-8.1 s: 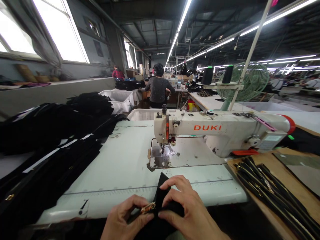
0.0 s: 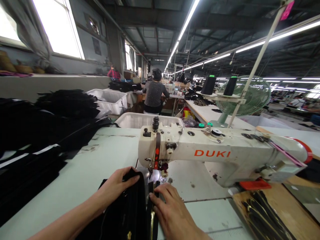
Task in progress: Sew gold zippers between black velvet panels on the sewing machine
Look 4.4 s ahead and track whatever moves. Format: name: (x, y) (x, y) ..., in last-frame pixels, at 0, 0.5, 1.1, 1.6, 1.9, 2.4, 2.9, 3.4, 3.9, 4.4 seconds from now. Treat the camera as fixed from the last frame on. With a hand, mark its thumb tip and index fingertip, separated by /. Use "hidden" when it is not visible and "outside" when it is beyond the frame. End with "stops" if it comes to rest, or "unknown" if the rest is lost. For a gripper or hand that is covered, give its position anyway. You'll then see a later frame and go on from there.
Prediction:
gold zipper on black tape: (153, 219) (154, 218) (154, 214) (153, 207) (153, 205) (154, 206) (154, 206) (152, 208) (150, 225) (178, 201)
black velvet panel with white label and leather trim: (122, 210) (122, 204) (121, 204) (122, 195) (123, 194) (122, 195) (121, 197) (121, 207) (112, 213) (109, 210)
left hand: (139, 176)/(140, 177) (143, 209)/(152, 189) (144, 209)/(153, 188) (145, 204)/(152, 182) (144, 199)/(153, 181) (146, 199)/(154, 181) (144, 199)/(155, 180) (143, 201)/(153, 182) outside/(135, 227) outside/(128, 212)
right hand: (156, 207)/(148, 197) (153, 208)/(147, 198) (157, 204)/(149, 195) (154, 195)/(150, 186) (156, 193)/(150, 183) (156, 195)/(150, 182) (157, 195)/(150, 182) (160, 195)/(151, 183) outside (187, 206)/(179, 202)

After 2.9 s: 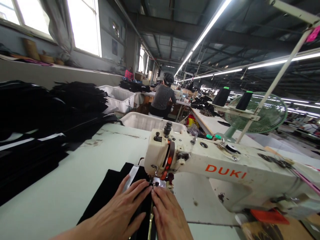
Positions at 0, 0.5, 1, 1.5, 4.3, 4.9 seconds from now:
gold zipper on black tape: (151, 220) (150, 222) outside (183, 221) (150, 215) (150, 223)
black velvet panel with white label and leather trim: (119, 203) (117, 215) (107, 224) (107, 224) (112, 203) (115, 205)
left hand: (141, 209)/(157, 189) (141, 212)/(153, 190) outside outside/(126, 224) outside outside/(158, 235)
right hand: (156, 207)/(150, 191) (159, 207)/(151, 191) outside (195, 231)/(184, 222) (162, 203)/(152, 188) (161, 190)/(158, 184)

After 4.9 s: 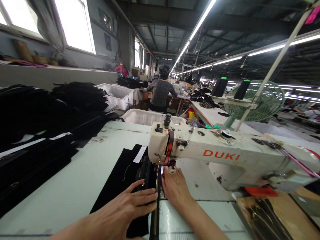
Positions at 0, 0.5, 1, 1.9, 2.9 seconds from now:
gold zipper on black tape: (157, 202) (156, 201) (155, 202) (156, 181) (157, 175)
black velvet panel with white label and leather trim: (126, 187) (127, 188) (125, 190) (132, 166) (134, 158)
left hand: outside/(164, 209) outside/(165, 211) outside/(164, 212) (149, 206)/(162, 181) (149, 196)/(159, 176)

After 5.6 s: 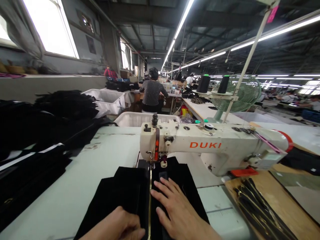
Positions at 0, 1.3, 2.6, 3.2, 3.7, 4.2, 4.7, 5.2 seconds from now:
gold zipper on black tape: (150, 199) (153, 200) (153, 191) (152, 191) (153, 192) (152, 189) stops
black velvet panel with white label and leather trim: (178, 197) (182, 202) (181, 193) (179, 191) (179, 189) (178, 187) stops
plain black velvet panel: (114, 205) (108, 225) (121, 196) (122, 194) (123, 194) (122, 191) (123, 188) (124, 187)
left hand: (142, 227)/outside (138, 197)/(134, 197) (138, 216)/(150, 183) (139, 217)/(153, 186) (140, 214)/(155, 183) (140, 210)/(156, 184) (135, 199)/(154, 182) (140, 200)/(156, 178)
right hand: (155, 212)/(149, 193) (161, 202)/(148, 194) (153, 209)/(150, 201) (151, 206)/(150, 199) (157, 193)/(152, 181) (164, 191)/(151, 181) (158, 191)/(150, 180) (153, 191)/(150, 180)

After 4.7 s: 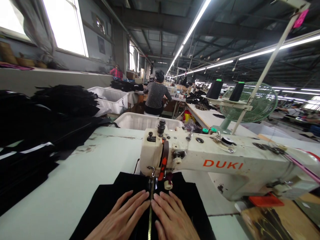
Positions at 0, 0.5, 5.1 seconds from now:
gold zipper on black tape: (150, 211) (151, 211) (148, 194)
black velvet panel with white label and leather trim: (182, 211) (183, 211) (177, 193)
plain black velvet panel: (114, 211) (115, 210) (114, 192)
left hand: (127, 227)/(154, 206) (134, 228)/(157, 201) (161, 185)/(161, 176)

